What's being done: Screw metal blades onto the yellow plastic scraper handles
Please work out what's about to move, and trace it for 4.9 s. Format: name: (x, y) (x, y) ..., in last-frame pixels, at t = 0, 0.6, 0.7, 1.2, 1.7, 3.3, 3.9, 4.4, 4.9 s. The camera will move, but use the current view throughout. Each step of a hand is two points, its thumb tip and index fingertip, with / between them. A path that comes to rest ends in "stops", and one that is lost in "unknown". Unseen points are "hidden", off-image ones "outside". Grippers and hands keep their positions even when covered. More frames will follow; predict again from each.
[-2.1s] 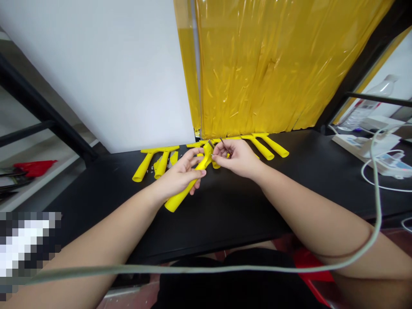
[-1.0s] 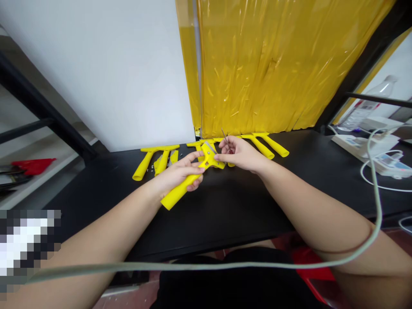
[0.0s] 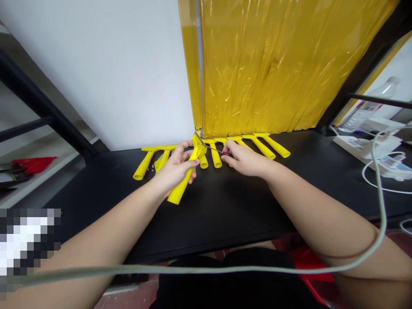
yellow scraper with blade: (187, 171) (186, 169) (185, 169) (184, 169) (184, 167) (183, 163) (184, 163) (182, 161) (177, 156)
left hand: (201, 162)/(195, 145) (199, 162)/(193, 143) (198, 162)/(193, 143) (198, 163)/(193, 142) (197, 163)/(194, 142) (193, 159)/(192, 146) (196, 160)/(192, 147) (194, 160)/(188, 149) (187, 157)/(179, 138)
right hand: (223, 158)/(226, 157) (221, 155)/(224, 156) (220, 155)/(223, 156) (219, 153)/(223, 153) (220, 147)/(224, 155) (218, 150)/(224, 150) (219, 148)/(225, 151) stops

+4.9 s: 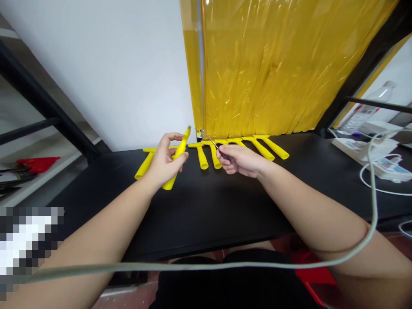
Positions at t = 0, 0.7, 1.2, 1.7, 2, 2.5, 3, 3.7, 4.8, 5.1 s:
yellow scraper with blade: (178, 157) (170, 158) (185, 156) (185, 157) (187, 156) (192, 160) (189, 155) (189, 152) stops
small screwdriver: (218, 149) (201, 165) (202, 164) (203, 164) (203, 164) (204, 164) (204, 165) (204, 164) (204, 162) (213, 155)
left hand: (187, 158)/(180, 139) (178, 151)/(175, 143) (188, 152)/(188, 143) (191, 155)/(188, 146) (190, 152)/(193, 150) (192, 156)/(196, 154) (196, 172)/(196, 161) (197, 170)/(195, 159) (198, 169)/(200, 154) (205, 169)/(210, 158)
right hand: (216, 148)/(220, 158) (205, 171)/(200, 164) (205, 167)/(201, 164) (205, 167)/(201, 164) (205, 168)/(202, 164) (206, 167)/(203, 164) (207, 166)/(203, 164) (208, 166)/(204, 164) (208, 170)/(202, 163) (213, 166)/(213, 156)

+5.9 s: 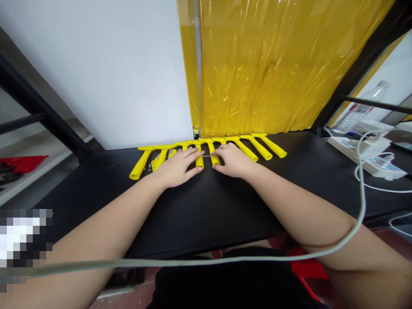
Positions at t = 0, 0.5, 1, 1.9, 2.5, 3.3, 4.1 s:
small screwdriver: (212, 155) (217, 150) (217, 149) (234, 127) (233, 128) (231, 128) (229, 129)
yellow scraper handle: (161, 159) (160, 161) (150, 151) (231, 143) stops
metal blade: hidden hidden (168, 159) hidden hidden (169, 162) (185, 181)
yellow clamp plate: (172, 154) (172, 154) (172, 154) (174, 157) hidden hidden (189, 188)
left hand: (201, 167)/(203, 153) (168, 159)/(161, 153) (158, 149)/(149, 144) (172, 156)/(177, 150) (178, 162)/(181, 153) (182, 179)/(176, 178) (188, 207)/(196, 199)
right hand: (213, 166)/(212, 157) (217, 159)/(216, 154) (217, 158)/(216, 155) (223, 129)/(225, 143) (222, 132)/(225, 145) (221, 134)/(224, 146) (218, 134)/(224, 146)

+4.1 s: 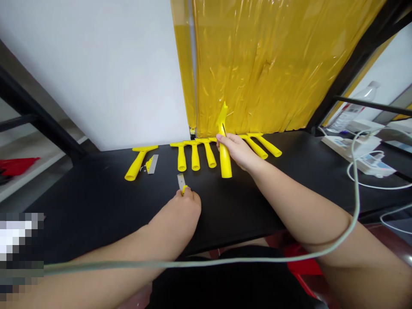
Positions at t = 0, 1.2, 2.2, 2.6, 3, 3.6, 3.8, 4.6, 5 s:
small screwdriver: (224, 130) (223, 133) (222, 168) (224, 166) (226, 151) (227, 144) (226, 143) (217, 154) (217, 154)
yellow scraper handle: (224, 146) (223, 147) (190, 164) (186, 164) (179, 176) (179, 180) (179, 184) (181, 191) (181, 191)
metal blade: (182, 182) (223, 178) (219, 179) (220, 179) (222, 164) (221, 151) (219, 153) (208, 161) (210, 163)
yellow clamp plate: (185, 189) (209, 183) (208, 187) stops
left hand: (184, 207)/(192, 200) (203, 186)/(218, 180) (200, 165)/(195, 165) (193, 163)/(192, 167) (193, 159)/(190, 154) (194, 166)/(192, 162) (197, 170)/(196, 168) (203, 177)/(201, 173) (203, 177)/(202, 174)
right hand: (214, 135)/(220, 146) (212, 138)/(218, 148) (228, 183)/(227, 178) (231, 182)/(233, 179) (229, 168)/(232, 166) (223, 162)/(219, 153) (219, 161)/(219, 156) (208, 174)/(218, 163) (213, 169)/(211, 165)

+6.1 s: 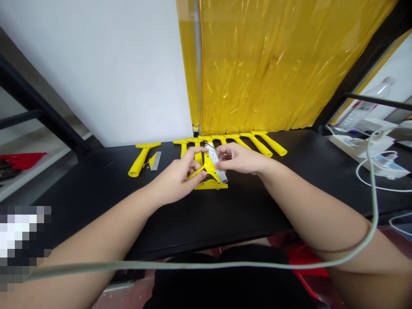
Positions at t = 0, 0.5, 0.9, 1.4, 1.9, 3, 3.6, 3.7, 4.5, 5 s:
small screwdriver: (220, 152) (221, 152) (239, 175) (241, 177) stops
yellow scraper handle: (192, 175) (191, 174) (188, 170) (183, 165) (178, 158) (189, 171) (189, 170) (189, 170) (192, 175) (191, 175)
metal blade: (216, 163) (210, 160) (205, 157) (200, 151) (192, 142) (208, 157) (212, 163) (212, 164) (216, 169) (216, 169)
yellow clamp plate: (211, 185) (211, 185) (211, 185) (210, 185) (213, 176) (216, 152) (205, 152) (205, 153) (210, 164) (210, 164)
left hand: (207, 174)/(207, 155) (201, 172)/(210, 159) (195, 169)/(203, 156) (192, 164)/(198, 150) (185, 157)/(190, 142) (198, 169)/(206, 156) (196, 169)/(201, 161) (197, 169)/(202, 161) (201, 174)/(210, 164) (201, 174)/(211, 165)
right hand: (215, 170)/(217, 165) (221, 153)/(223, 155) (244, 176)/(243, 176) (215, 185)/(215, 181) (217, 173)/(217, 175) (216, 147)/(211, 151) (210, 158)/(209, 148) (209, 159)/(208, 149) (203, 161)/(210, 154) (209, 158)/(211, 154)

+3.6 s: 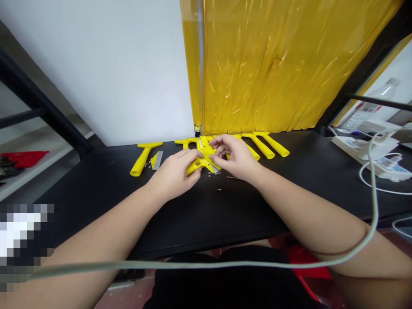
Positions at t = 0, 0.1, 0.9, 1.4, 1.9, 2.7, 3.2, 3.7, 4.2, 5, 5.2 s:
yellow scraper handle: (191, 170) (191, 170) (193, 174) (193, 175) (192, 174) (193, 174) (192, 174) (194, 176) (193, 175) (183, 160) (184, 159)
metal blade: (214, 163) (214, 164) (218, 169) (218, 169) (217, 163) (217, 162) (217, 163) (217, 167) (219, 163) (207, 148) (206, 145)
yellow clamp plate: (208, 152) (208, 153) (212, 164) (213, 164) (213, 161) (213, 162) (212, 162) (213, 166) (213, 162) (202, 148) (202, 146)
left hand: (198, 169)/(203, 161) (199, 169)/(204, 160) (203, 174)/(212, 164) (203, 174)/(213, 165) (202, 172)/(212, 163) (202, 172)/(211, 166) (202, 172)/(210, 166) (202, 174)/(211, 169) (203, 173)/(208, 169) (191, 161)/(199, 151) (190, 159)/(197, 150)
right hand: (212, 158)/(211, 148) (211, 159)/(210, 149) (205, 161)/(212, 154) (211, 158)/(213, 154) (217, 161)/(216, 156) (216, 161)/(215, 154) (214, 163)/(214, 159) (209, 165)/(213, 166) (209, 167)/(214, 163) (216, 162)/(214, 164) (213, 178)/(206, 176)

